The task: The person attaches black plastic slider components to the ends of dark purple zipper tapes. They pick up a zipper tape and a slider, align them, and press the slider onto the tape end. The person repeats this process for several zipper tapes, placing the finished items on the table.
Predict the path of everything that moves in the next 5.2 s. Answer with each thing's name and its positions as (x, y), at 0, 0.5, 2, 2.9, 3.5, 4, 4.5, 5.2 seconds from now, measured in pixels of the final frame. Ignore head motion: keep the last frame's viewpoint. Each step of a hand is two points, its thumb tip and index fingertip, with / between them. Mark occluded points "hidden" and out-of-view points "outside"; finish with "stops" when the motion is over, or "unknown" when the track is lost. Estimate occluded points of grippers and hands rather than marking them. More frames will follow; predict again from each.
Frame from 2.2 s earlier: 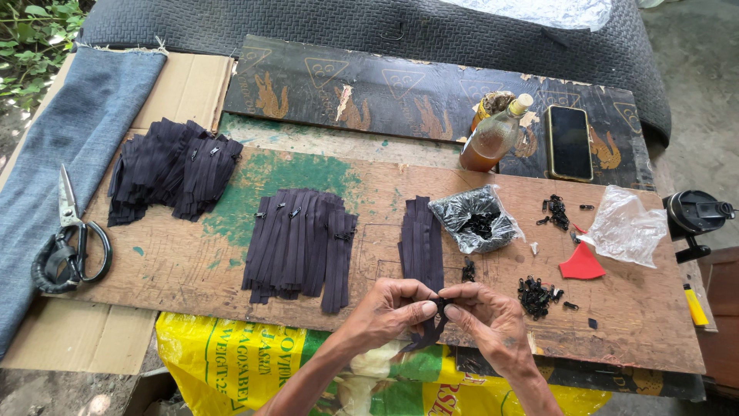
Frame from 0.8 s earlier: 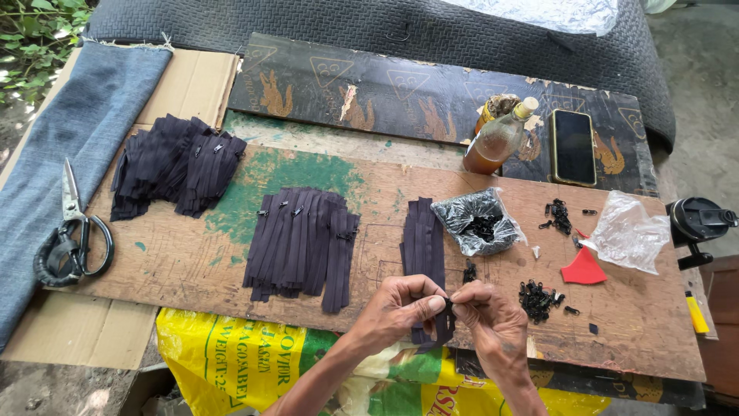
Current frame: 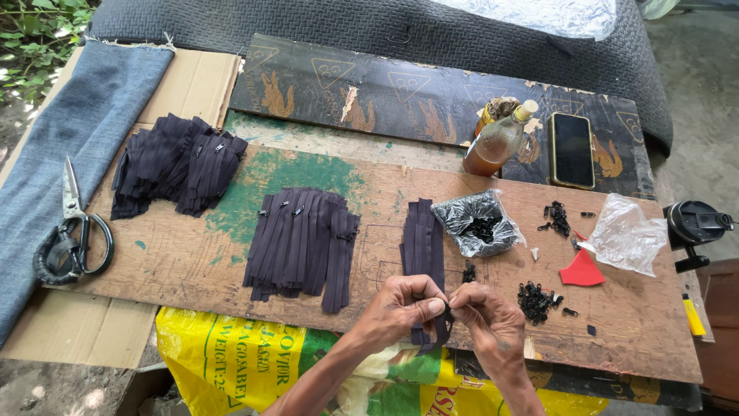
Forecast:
dark purple zipper tape: (441, 326) (437, 326) (429, 328) (436, 325) (428, 312) (390, 296) (352, 243) (377, 225)
black plastic zipper slider: (448, 304) (448, 298) (445, 297) (442, 297) (432, 304) hidden hidden hidden
left hand: (443, 304)/(442, 309) (439, 299)/(440, 302) (438, 296)/(440, 299) (438, 288)/(435, 300) (428, 269)/(432, 281) (384, 272)/(390, 255) (376, 238)/(373, 225) (377, 193)/(362, 179)
right hand: (452, 309)/(454, 303) (454, 303)/(464, 287) (455, 301)/(454, 294) (451, 303)/(449, 295) (443, 306)/(441, 302) (444, 300)/(443, 285) (420, 294)/(424, 271) (442, 231)/(442, 214)

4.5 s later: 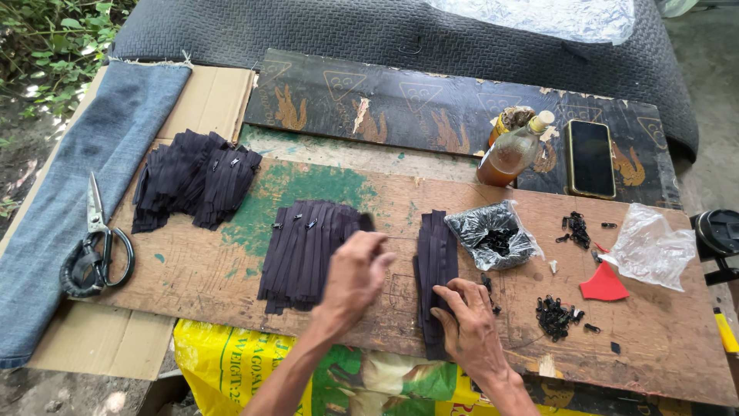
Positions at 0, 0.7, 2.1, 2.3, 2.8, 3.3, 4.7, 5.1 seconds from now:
dark purple zipper tape: (366, 260) (390, 241) (432, 310) (441, 323) (396, 308) (337, 254) hidden hidden
left hand: (389, 255)/(386, 242) (390, 209)/(375, 195) (419, 260)/(408, 271) (409, 252)/(425, 258) (387, 259)/(389, 244) (350, 227)/(353, 210) (461, 301)/(465, 296) (465, 306)/(464, 306)
right hand: (436, 313)/(439, 289) (457, 246)/(457, 229) (420, 292)/(417, 299) (431, 292)/(424, 304) (413, 313)/(388, 313) (441, 265)/(441, 248) (467, 315)/(470, 294) (483, 302)/(475, 299)

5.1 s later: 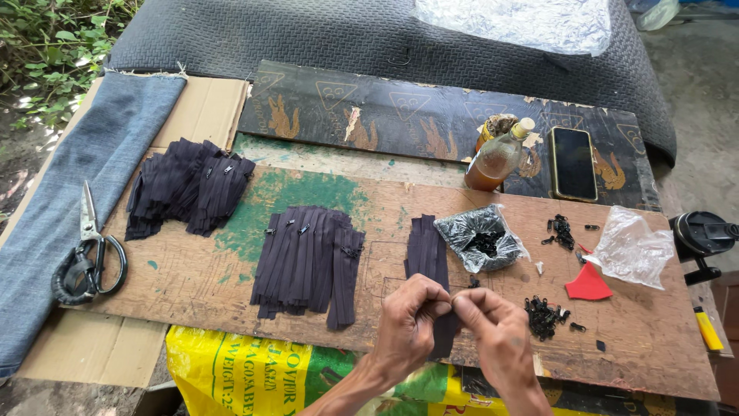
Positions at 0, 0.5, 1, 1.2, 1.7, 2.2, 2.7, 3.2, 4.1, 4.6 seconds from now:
dark purple zipper tape: (443, 329) (445, 337) (432, 345) (427, 338) (425, 338) (431, 347) (432, 356) (431, 353) (438, 352) (437, 352)
black plastic zipper slider: hidden hidden (485, 308) (484, 305) (487, 304) (457, 329) (456, 326) (474, 316) (455, 324) (452, 323)
left hand: (445, 302)/(445, 302) (456, 329)/(452, 326) (444, 318)/(441, 321) (438, 316)/(438, 317) (435, 316)/(434, 317) (448, 320)/(445, 325) (451, 325)/(448, 336) (447, 326)/(448, 330) (448, 330)/(447, 337) (446, 329)/(446, 336)
right hand: (464, 300)/(457, 297) (472, 316)/(466, 312) (509, 305)/(501, 295) (500, 308)/(494, 299) (496, 314)/(494, 309) (462, 335)/(461, 327) (459, 336)/(461, 326) (487, 324)/(482, 315) (467, 325)/(462, 315) (460, 328)/(457, 319)

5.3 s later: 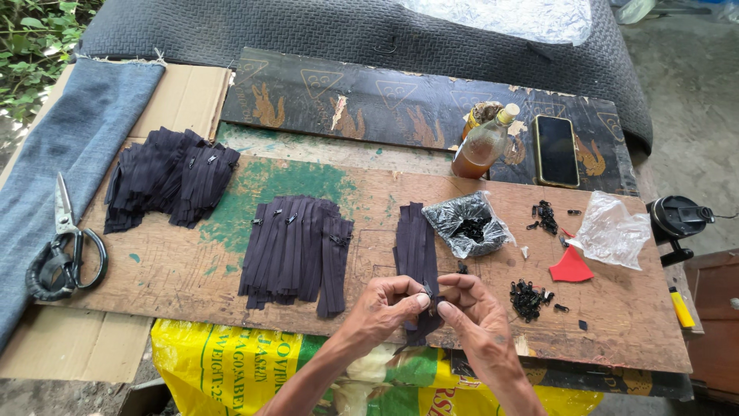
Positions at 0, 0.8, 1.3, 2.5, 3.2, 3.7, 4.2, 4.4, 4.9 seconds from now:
black plastic zipper slider: (431, 295) (438, 310) (439, 309) (439, 305) (443, 304) (444, 300) (441, 297) stops
right hand: (443, 305)/(441, 281) (445, 321)/(443, 286) (444, 323)/(438, 307) (448, 317)/(443, 300) (450, 307)/(449, 300) (450, 308)/(453, 300) (445, 304)/(447, 303) (446, 302)/(453, 295) (435, 317)/(443, 298)

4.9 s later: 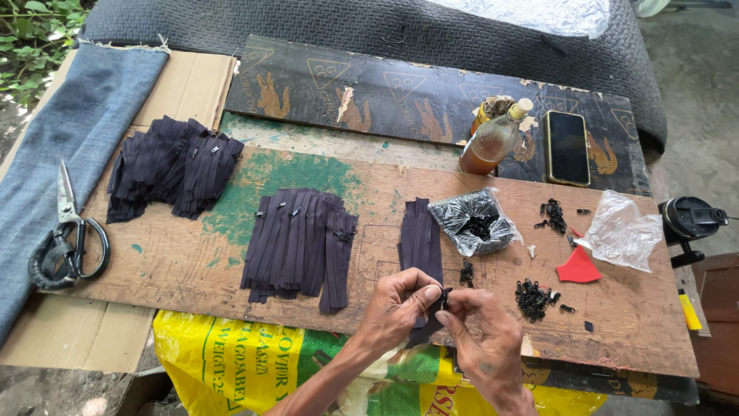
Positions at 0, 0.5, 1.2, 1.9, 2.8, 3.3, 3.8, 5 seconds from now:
dark purple zipper tape: (430, 322) (428, 319) (415, 323) (359, 278) stops
dark purple zipper tape: hidden hidden hidden hidden (434, 294) (444, 314) (448, 312) (420, 324)
black plastic zipper slider: (445, 295) (441, 293) (426, 299) hidden hidden hidden hidden hidden
left hand: (438, 289)/(439, 295) (435, 283)/(430, 296) (424, 287)/(427, 286) (384, 245)/(381, 235) (436, 290)/(429, 291) (446, 285)/(447, 281) (446, 285)/(444, 287) (431, 294)/(423, 295)
right hand: (441, 318)/(450, 299) (448, 297)/(447, 293) (435, 302)/(436, 301) (416, 293)/(418, 274) (462, 267)/(454, 255) (452, 293)/(451, 282) (466, 278)/(461, 274) (473, 281)/(476, 273)

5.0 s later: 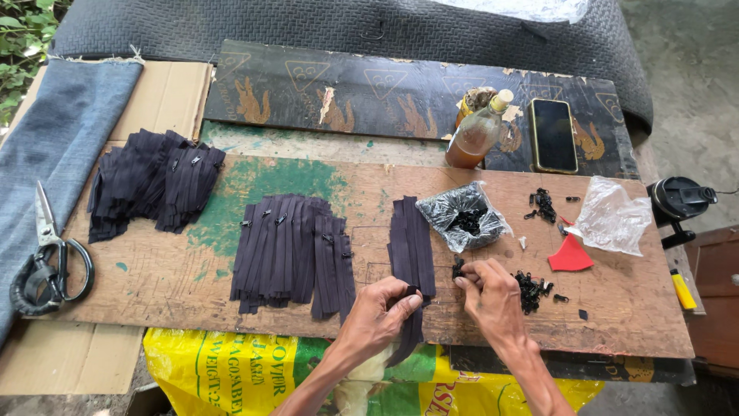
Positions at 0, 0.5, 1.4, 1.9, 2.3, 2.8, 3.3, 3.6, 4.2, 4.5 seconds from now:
black plastic zipper slider: hidden (462, 296) (459, 289) (449, 291) (435, 302) (435, 303) (431, 301) (421, 287) (424, 298) (426, 302)
left hand: (418, 299)/(410, 300) (416, 300)/(411, 304) (419, 301)/(409, 305) (424, 305)/(428, 305) (429, 307)/(433, 314) (427, 311)/(428, 318) (424, 306)/(428, 310) (416, 291)/(419, 297) (415, 301)/(420, 310) (417, 307)/(420, 314)
right hand: (461, 281)/(464, 272) (476, 289)/(469, 283) (460, 296)/(456, 284) (461, 292)/(452, 282) (448, 301)/(443, 291) (445, 304)/(439, 295) (438, 304)/(434, 296) (441, 294)/(432, 275) (438, 317)/(435, 286) (437, 321)/(434, 290)

